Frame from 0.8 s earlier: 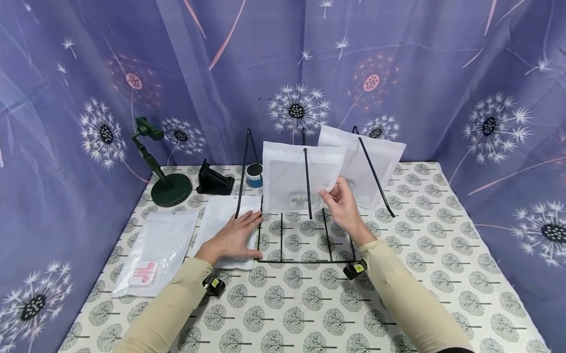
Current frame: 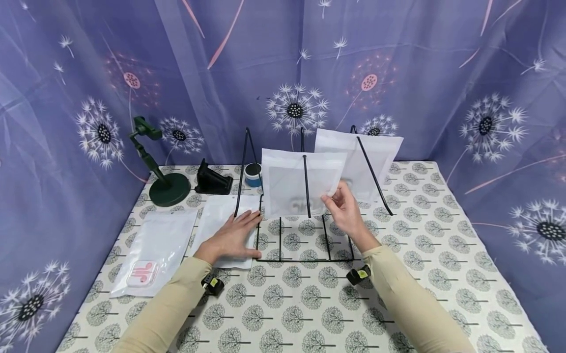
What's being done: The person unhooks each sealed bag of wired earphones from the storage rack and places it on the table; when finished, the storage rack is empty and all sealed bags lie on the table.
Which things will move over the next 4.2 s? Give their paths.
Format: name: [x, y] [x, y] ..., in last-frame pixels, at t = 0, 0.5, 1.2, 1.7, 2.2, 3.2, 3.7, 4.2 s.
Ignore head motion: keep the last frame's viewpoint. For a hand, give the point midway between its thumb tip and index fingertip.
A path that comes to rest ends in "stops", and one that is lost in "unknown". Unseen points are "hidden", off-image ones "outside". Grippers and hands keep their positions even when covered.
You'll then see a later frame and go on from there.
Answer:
white sealed earphone bag: [302, 183] [302, 189] [304, 197] [304, 203] [305, 211] [306, 224] [306, 229] [307, 234]
right hand: [328, 192] [330, 196] [332, 205] [333, 210] [336, 217] [336, 227] [337, 233] [339, 238]

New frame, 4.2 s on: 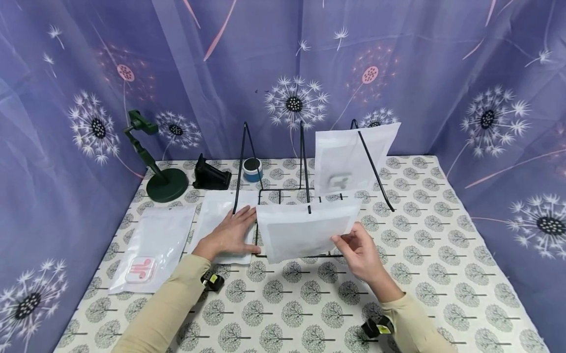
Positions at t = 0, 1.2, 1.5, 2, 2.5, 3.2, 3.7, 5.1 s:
white sealed earphone bag: [307, 230] [331, 246] [350, 246] [373, 246] [398, 243] [411, 236] [402, 222] [381, 214]
right hand: [339, 234] [360, 249] [376, 250] [397, 251] [420, 253] [434, 242] [427, 227] [407, 211]

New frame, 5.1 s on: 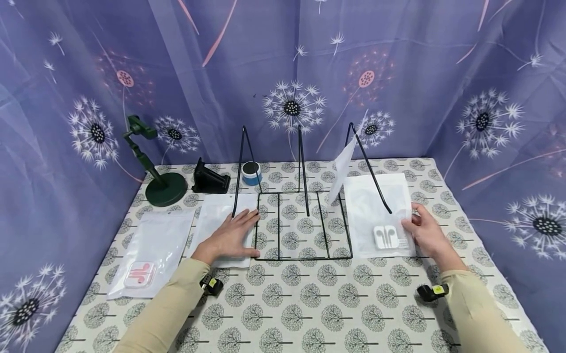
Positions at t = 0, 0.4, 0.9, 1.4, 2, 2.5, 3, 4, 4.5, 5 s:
white sealed earphone bag: [379, 216] [377, 219] [379, 223] [379, 224] [375, 232] stops
white sealed earphone bag: [345, 162] [345, 162] [345, 162] [345, 162] [345, 162] [345, 162] [345, 162] [348, 165] [349, 167] [352, 172]
right hand: [405, 212] [406, 212] [407, 215] [406, 217] [403, 197] [393, 183] [381, 173] [369, 171] [369, 172] [371, 176]

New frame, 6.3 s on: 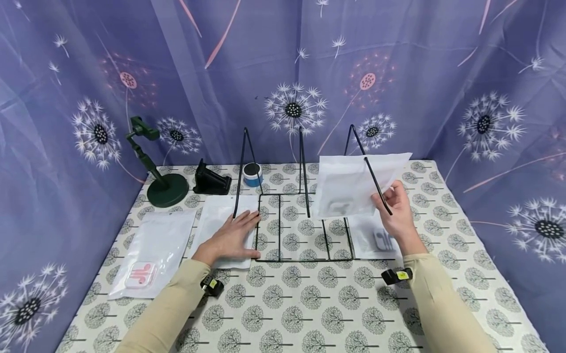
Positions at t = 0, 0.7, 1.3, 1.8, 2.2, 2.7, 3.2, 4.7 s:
white sealed earphone bag: [358, 185] [361, 194] [365, 199] [367, 208] [371, 213] [376, 222] [377, 230] [451, 227]
right hand: [378, 191] [382, 199] [387, 205] [391, 212] [395, 216] [399, 223] [402, 226] [479, 230]

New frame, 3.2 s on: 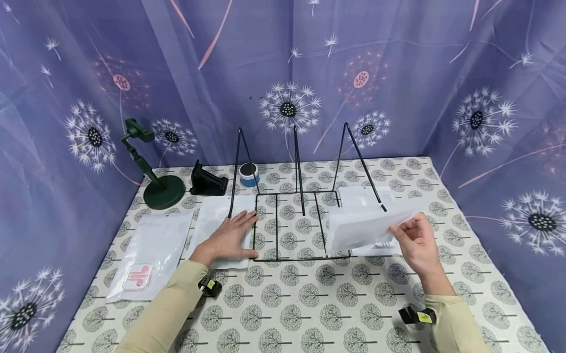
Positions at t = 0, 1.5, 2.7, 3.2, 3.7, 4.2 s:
white sealed earphone bag: [373, 227] [445, 222] [456, 219] [451, 217] [442, 217] [436, 218]
right hand: [398, 223] [473, 225] [485, 215] [480, 211] [471, 207] [472, 211]

